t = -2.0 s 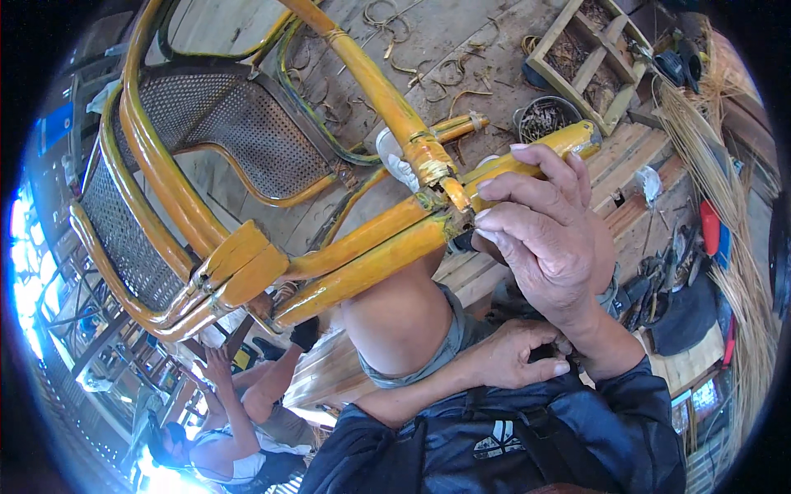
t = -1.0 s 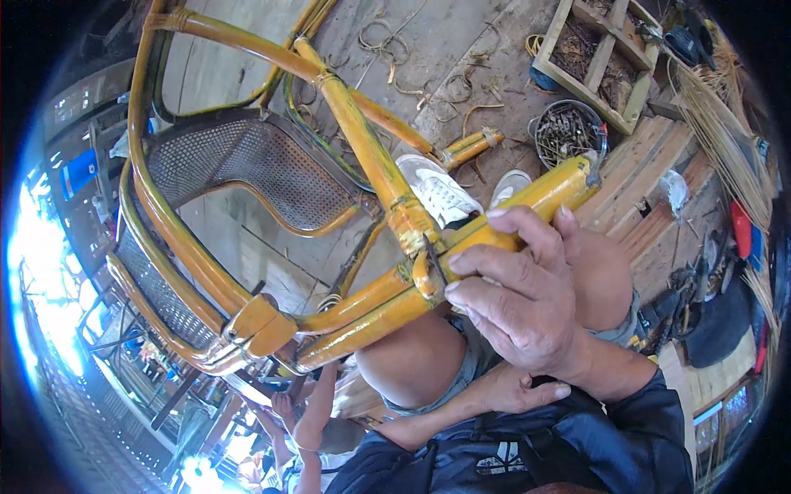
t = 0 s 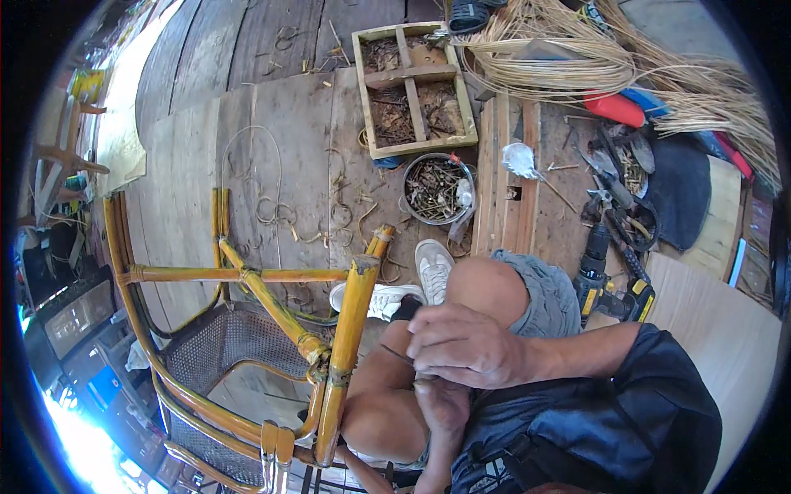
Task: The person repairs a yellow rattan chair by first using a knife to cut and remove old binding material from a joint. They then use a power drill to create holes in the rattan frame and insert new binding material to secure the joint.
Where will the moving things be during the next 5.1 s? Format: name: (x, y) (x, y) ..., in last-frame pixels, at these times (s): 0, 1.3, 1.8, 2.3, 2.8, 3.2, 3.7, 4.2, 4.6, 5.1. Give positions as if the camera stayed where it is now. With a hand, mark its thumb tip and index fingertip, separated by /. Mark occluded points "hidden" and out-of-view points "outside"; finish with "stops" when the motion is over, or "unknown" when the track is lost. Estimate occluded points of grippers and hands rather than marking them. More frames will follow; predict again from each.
left hand: (424, 385)/(434, 343) (495, 353)/(491, 345) (499, 369)/(495, 335) (500, 390)/(499, 357) (486, 393)/(481, 355) (485, 383)/(477, 345) (486, 377)/(482, 344) (486, 376)/(482, 351) (484, 375)/(479, 349) (483, 374)/(477, 346)
right hand: (431, 375)/(422, 364) (577, 139)/(571, 126) (582, 131)/(583, 120) (595, 132)/(596, 115) (408, 124)/(410, 123) (397, 103)/(395, 96) (398, 136)/(395, 131) (395, 136)/(411, 112) (394, 138)/(400, 119) (398, 124)/(400, 113)

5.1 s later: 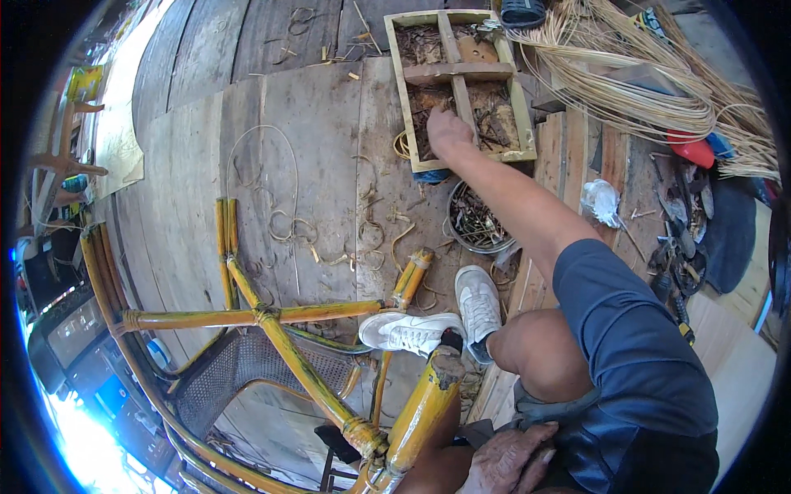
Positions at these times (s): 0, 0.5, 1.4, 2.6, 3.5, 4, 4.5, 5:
round tan sanding disc: (477, 51) (477, 51) (477, 51) (476, 59) (468, 26) (460, 33) (482, 35) (484, 57)
left hand: (546, 449)/(545, 424) (553, 453)/(554, 426) (553, 442)/(554, 414) (532, 395)/(529, 370) (534, 392)/(532, 370) (536, 389)/(532, 368) (539, 390)/(534, 369) (534, 386)/(533, 370)
right hand: (438, 130)/(439, 116) (450, 101)/(448, 99) (472, 69)/(472, 69) (491, 56)/(492, 49) (481, 8)/(487, 12) (477, 14)/(480, 21) (498, 25)/(504, 25) (492, 58)/(502, 52)

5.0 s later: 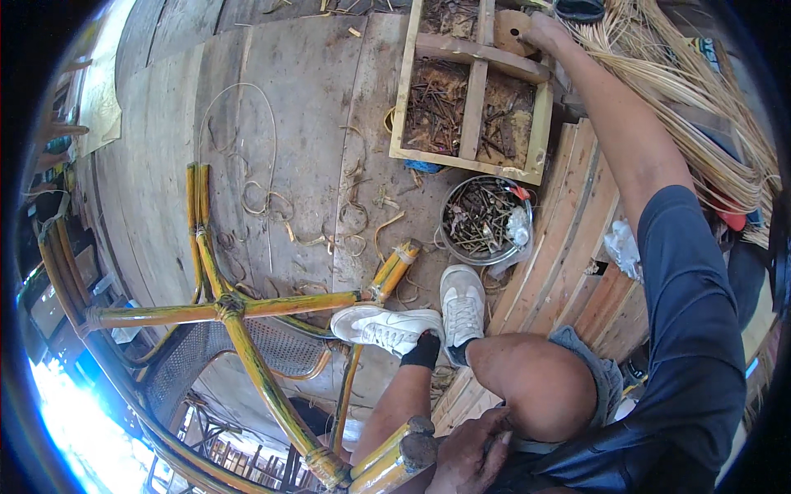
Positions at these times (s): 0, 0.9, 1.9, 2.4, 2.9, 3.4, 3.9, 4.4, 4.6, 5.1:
round tan sanding disc: (514, 32) outside (519, 36) (519, 36) (519, 36) (519, 36) (519, 36) (519, 36) (519, 36) hidden
long dark screw: hidden hidden hidden hidden hidden hidden (519, 458) (495, 468) (489, 473) (449, 458)
left hand: (508, 433)/(510, 413) (507, 437)/(505, 413) (498, 431)/(497, 408) (502, 435)/(499, 410) (507, 428)/(497, 398) (474, 420)/(474, 392) (509, 470)/(511, 447) (496, 475)/(496, 462) (489, 477)/(488, 464) (468, 462)/(465, 454)
right hand: (522, 36)/(534, 31) outside (465, 20)/(469, 17) (471, 16)/(472, 19) (475, 31)/(475, 35) (513, 312)/(498, 295) (530, 469)/(524, 447) (516, 478)/(510, 468) (527, 475)/(519, 464) (504, 197)/(500, 194)

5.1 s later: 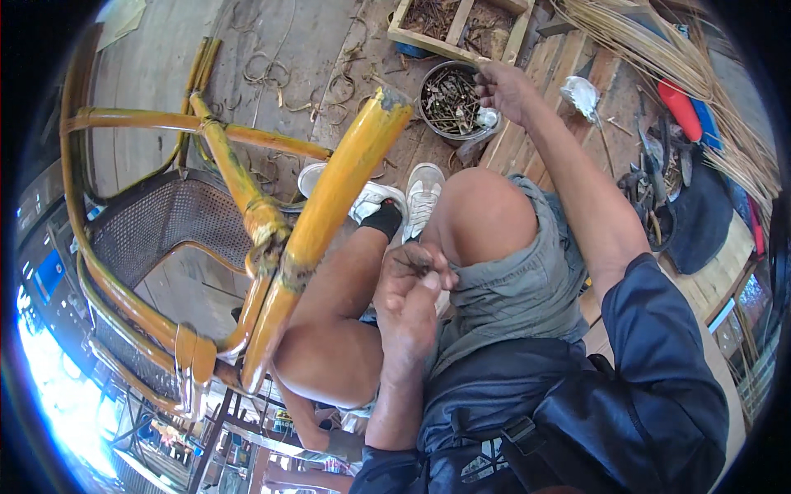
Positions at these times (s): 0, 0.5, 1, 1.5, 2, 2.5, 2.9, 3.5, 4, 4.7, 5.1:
clear plastic bag: (473, 147) (473, 147) (473, 147) (466, 127) (460, 83) (448, 40) hidden hidden hidden hidden hidden
left hand: (436, 273)/(433, 260) (470, 266)/(473, 271) (480, 269)/(477, 267) (487, 272)/(487, 270) (495, 277)/(491, 272) stops
right hand: (478, 69)/(476, 69) (498, 94)/(499, 97) (466, 68)/(471, 68) (483, 113)/(486, 114) (493, 68)/(507, 73) (486, 33)/(501, 41) outside (461, 105)/(464, 106) (451, 83)/(454, 83) (451, 80)/(459, 88) (438, 114)/(437, 114)

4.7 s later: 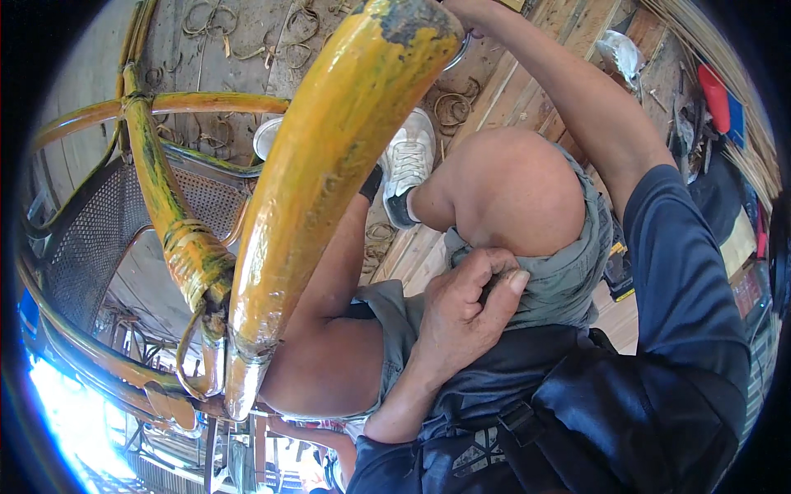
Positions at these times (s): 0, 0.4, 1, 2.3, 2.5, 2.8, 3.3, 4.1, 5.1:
right hand: (443, 12)/(453, 22) (425, 51)/(422, 50) (477, 27)/(487, 26) (437, 21)/(438, 23) (444, 24)/(448, 27) (445, 33)/(451, 34) (449, 39)/(452, 40) (448, 19)/(451, 21) (435, 50)/(433, 51)

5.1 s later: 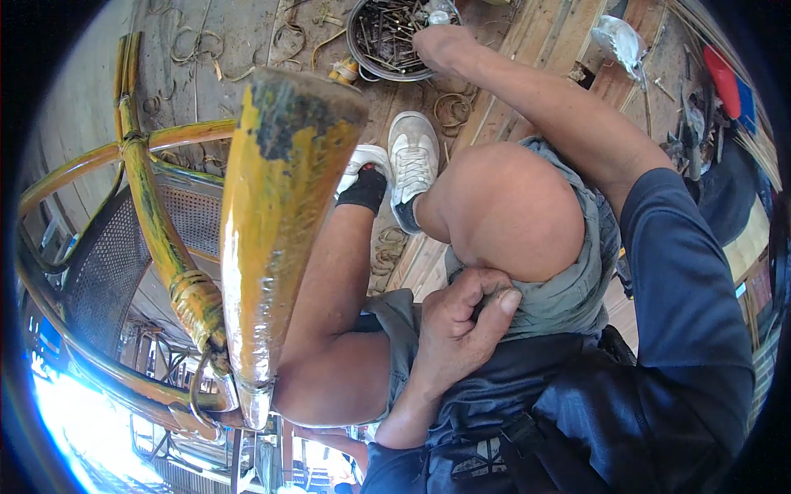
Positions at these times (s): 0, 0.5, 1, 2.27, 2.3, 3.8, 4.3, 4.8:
yellow rattan chair: (173, 266) (173, 266) (173, 266) (173, 266) (173, 266) (155, 339) (153, 339) (158, 343)
left hand: (513, 293)/(508, 294) (511, 298)/(505, 297) (515, 291)/(512, 290) (455, 279)/(465, 249) (447, 277)/(457, 243) (218, 419)/(179, 407) (369, 406)/(343, 358) (396, 357)/(410, 314)
right hand: (428, 50)/(427, 51) (381, 32)/(380, 32) (432, 15)/(428, 9) (426, 54)/(419, 46) (424, 50)/(416, 40) (311, 49)/(284, 40) (354, 50)/(312, 33) (371, 39)/(319, 23)

